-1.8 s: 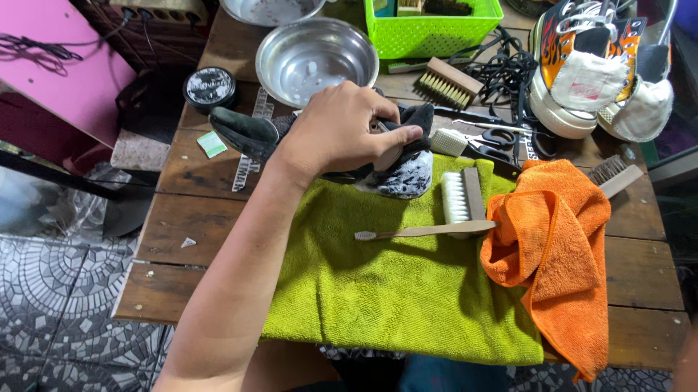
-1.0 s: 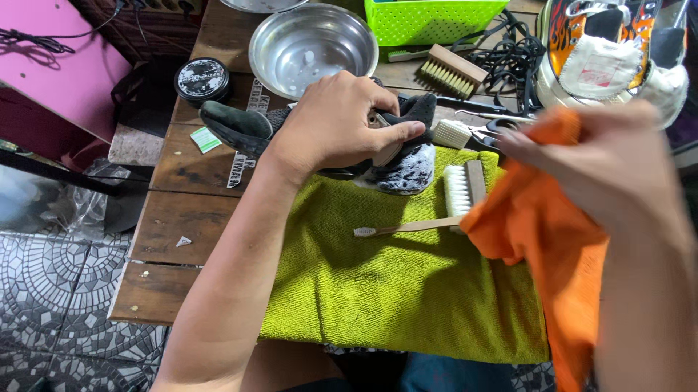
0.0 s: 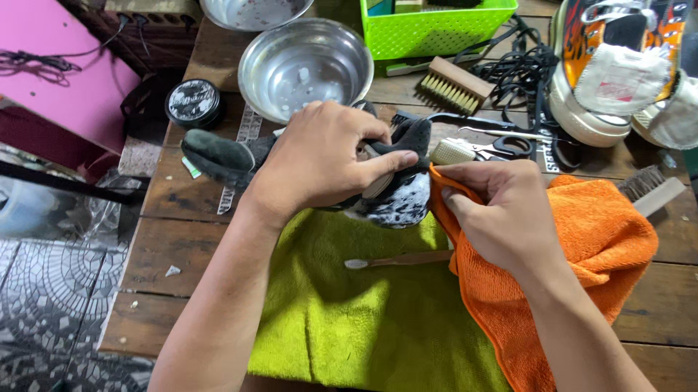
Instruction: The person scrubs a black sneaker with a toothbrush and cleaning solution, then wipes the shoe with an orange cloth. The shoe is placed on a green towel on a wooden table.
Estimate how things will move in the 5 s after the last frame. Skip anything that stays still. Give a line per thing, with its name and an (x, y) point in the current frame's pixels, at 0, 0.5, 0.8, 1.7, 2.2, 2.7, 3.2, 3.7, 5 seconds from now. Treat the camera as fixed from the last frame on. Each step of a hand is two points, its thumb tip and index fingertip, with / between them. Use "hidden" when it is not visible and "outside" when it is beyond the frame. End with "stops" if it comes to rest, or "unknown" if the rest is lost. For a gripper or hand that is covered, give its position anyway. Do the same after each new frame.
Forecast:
orange cloth: (551, 261) (549, 264) (548, 268) (543, 268) (533, 272) (514, 277) (517, 274) (511, 268) (519, 283)
left hand: (416, 157)/(375, 161) (414, 156)/(389, 151) (413, 155)/(388, 151) (413, 151)/(373, 159) (413, 152)/(375, 161) (413, 154)/(369, 162) (413, 155)/(374, 161) (413, 153)/(381, 153) (415, 154)/(383, 151)
right hand: (453, 194)/(425, 169) (439, 193)/(426, 167) (437, 198)/(428, 171) (429, 203)/(411, 181) (415, 205)/(395, 196) (383, 230)/(356, 225) (364, 244)/(348, 239) (496, 185)/(475, 166) (434, 210)/(430, 202)

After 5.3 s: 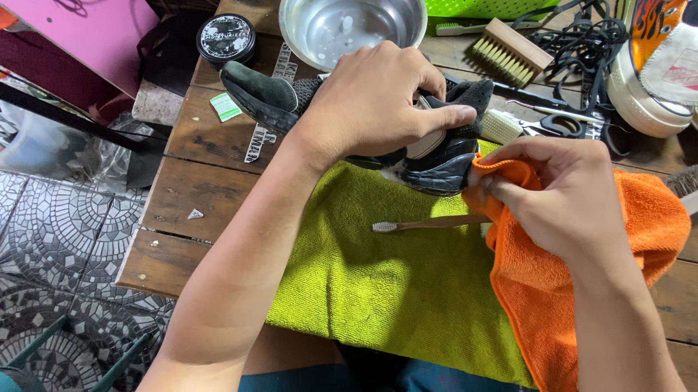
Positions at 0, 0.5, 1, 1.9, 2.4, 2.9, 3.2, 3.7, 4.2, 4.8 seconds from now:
orange cloth: (562, 267) (552, 263) (544, 261) (559, 253) (547, 251) (538, 251) (541, 253) (539, 247) (540, 251) (547, 254)
left hand: (474, 116)/(434, 112) (473, 113)/(435, 110) (475, 112)/(438, 106) (476, 92)/(424, 110) (478, 92)/(434, 98) (478, 92)/(436, 89) (479, 92)/(435, 96) (477, 92)/(436, 88) (479, 93)/(434, 93) (474, 89)/(433, 92)
right hand: (487, 182)/(479, 165) (478, 184)/(477, 166) (470, 183)/(474, 163) (447, 163)/(427, 171) (436, 152)/(418, 155) (404, 188)/(388, 170) (400, 191)/(388, 178) (384, 198)/(370, 191) (412, 159)/(414, 203) (438, 161)/(431, 208)

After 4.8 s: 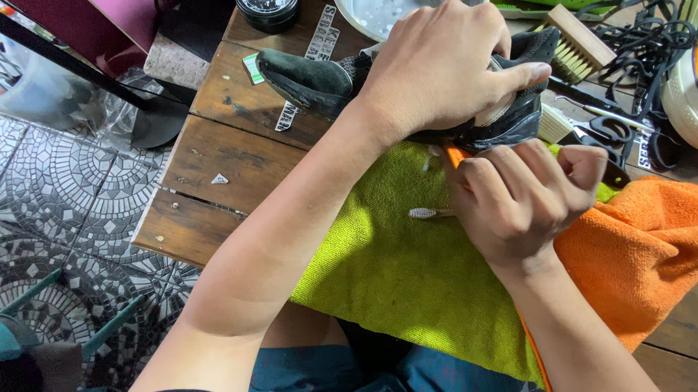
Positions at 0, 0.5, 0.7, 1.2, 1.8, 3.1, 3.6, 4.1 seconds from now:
orange cloth: (616, 259) (602, 248) (579, 242) (612, 273) (606, 283) (639, 258) (615, 258) (612, 254)
left hand: (548, 74)/(496, 73) (546, 60)/(476, 103) (545, 54)/(495, 55) (544, 65)/(481, 80) (546, 79)/(491, 81) (553, 93)/(491, 88) (550, 92)/(490, 85) (549, 91)/(483, 89)
right hand: (499, 148)/(484, 198) (513, 127)/(542, 183) (575, 109)/(599, 172) (608, 207)/(657, 156) (517, 209)/(513, 207) (510, 132)/(506, 148) (473, 162)/(456, 151) (440, 160)/(444, 166)

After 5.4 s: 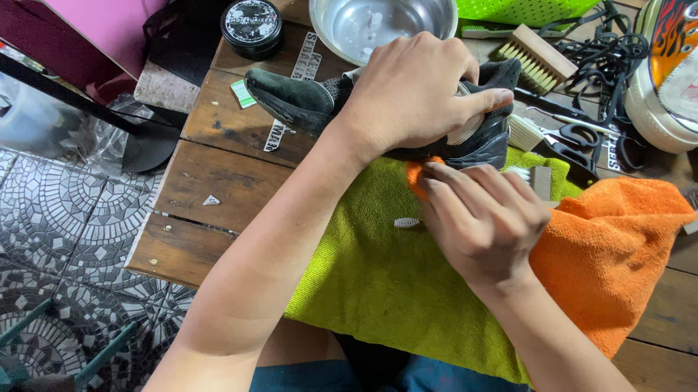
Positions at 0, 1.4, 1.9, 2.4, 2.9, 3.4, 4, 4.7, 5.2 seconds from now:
orange cloth: (598, 256) (596, 268) (602, 263) (601, 265) (597, 265) (589, 259) (587, 261) (577, 254) (583, 258)
left hand: (513, 101)/(460, 108) (514, 99)/(460, 101) (514, 100)/(462, 106) (511, 102)/(449, 111) (511, 103)/(452, 112) (509, 101)/(454, 121) (513, 102)/(463, 108) stops
right hand: (422, 170)/(431, 190) (455, 153)/(461, 188) (424, 170)/(428, 191) (433, 154)/(437, 175) (422, 184)/(448, 220) (447, 148)/(488, 146) (411, 149)/(564, 91) (452, 148)/(555, 80) (452, 159)/(520, 103)

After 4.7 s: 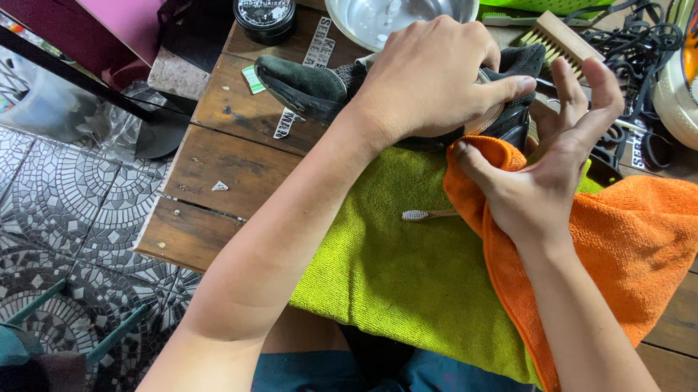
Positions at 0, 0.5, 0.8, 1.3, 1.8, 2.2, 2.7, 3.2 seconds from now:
black and white sneaker: (410, 109) (411, 109) (412, 108) (409, 109) (408, 106) (456, 135) (473, 172) (442, 172)
orange cloth: (594, 253) (601, 256) (600, 258) (597, 258) (615, 314) (595, 298) stops
wooden toothbrush: (447, 213) (447, 213) (447, 213) (447, 213) (447, 213) (514, 218) (543, 238) (624, 178)
left hand: (534, 87)/(479, 95) (536, 84)/(477, 96) (530, 85)/(474, 99) (530, 86)/(476, 97) (533, 72)/(472, 77) (562, 27)/(467, 49) (528, 36)/(455, 90) (483, 63)/(418, 103)
right hand: (467, 137)/(582, 65) (466, 149)/(543, 90) (442, 140)/(465, 149) (452, 137)/(477, 154) (579, 308)/(539, 295) (514, 231)/(515, 217) (560, 245)/(551, 240) (638, 193)/(608, 196)

